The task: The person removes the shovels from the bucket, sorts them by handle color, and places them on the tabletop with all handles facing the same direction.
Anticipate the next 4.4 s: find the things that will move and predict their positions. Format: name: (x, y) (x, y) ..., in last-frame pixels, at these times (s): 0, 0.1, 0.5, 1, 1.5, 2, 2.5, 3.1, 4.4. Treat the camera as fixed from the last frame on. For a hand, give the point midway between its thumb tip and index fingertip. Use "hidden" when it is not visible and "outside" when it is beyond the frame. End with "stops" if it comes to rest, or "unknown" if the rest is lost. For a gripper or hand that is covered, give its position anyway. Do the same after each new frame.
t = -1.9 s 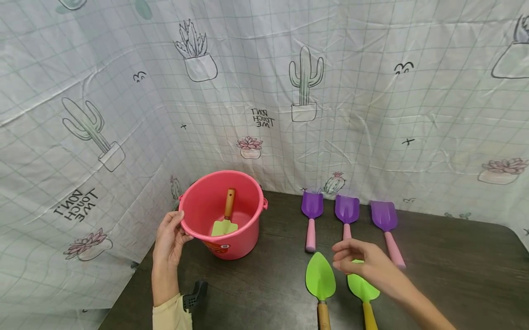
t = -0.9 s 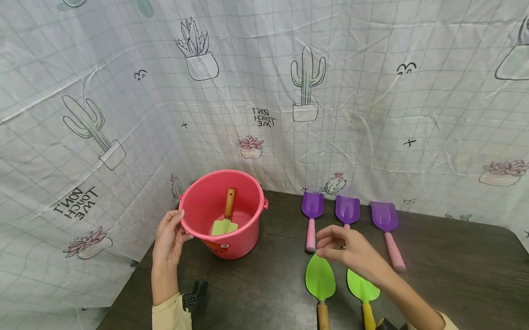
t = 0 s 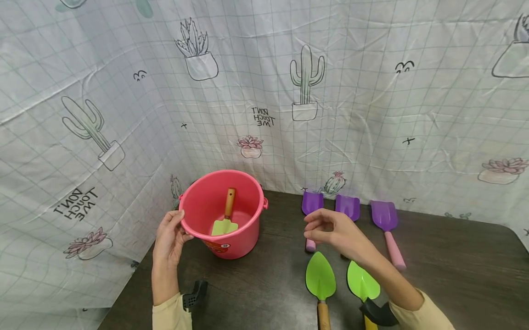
right hand: (312, 227) (311, 226) (307, 222) (302, 217) (295, 211) (286, 210) (273, 207) (256, 199) (240, 192)

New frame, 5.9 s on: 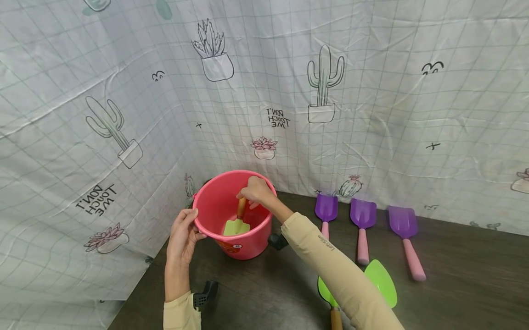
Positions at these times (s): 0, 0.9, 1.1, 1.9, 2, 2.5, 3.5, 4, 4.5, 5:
light green shovel with wooden handle: (240, 217) (240, 217) (240, 217) (237, 217) (237, 217) (238, 216) (238, 218) (239, 220) (239, 213) (239, 202)
right hand: (251, 197) (246, 198) (245, 197) (242, 198) (242, 195) (243, 193) (245, 203) (248, 205) (253, 199) (258, 189)

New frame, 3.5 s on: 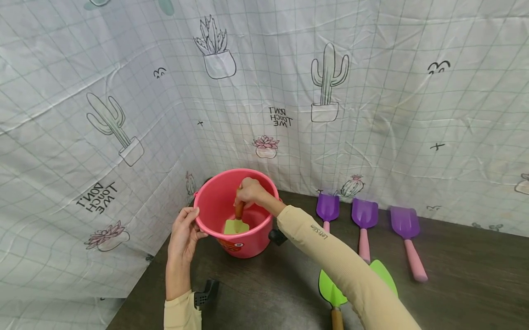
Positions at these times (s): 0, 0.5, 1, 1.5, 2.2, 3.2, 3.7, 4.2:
light green shovel with wooden handle: (239, 217) (241, 219) (241, 212) (240, 201) (246, 197) (263, 188) (277, 183) (293, 185)
right hand: (246, 202) (249, 204) (254, 199) (260, 188) (267, 186) (280, 188) (288, 188) (305, 191)

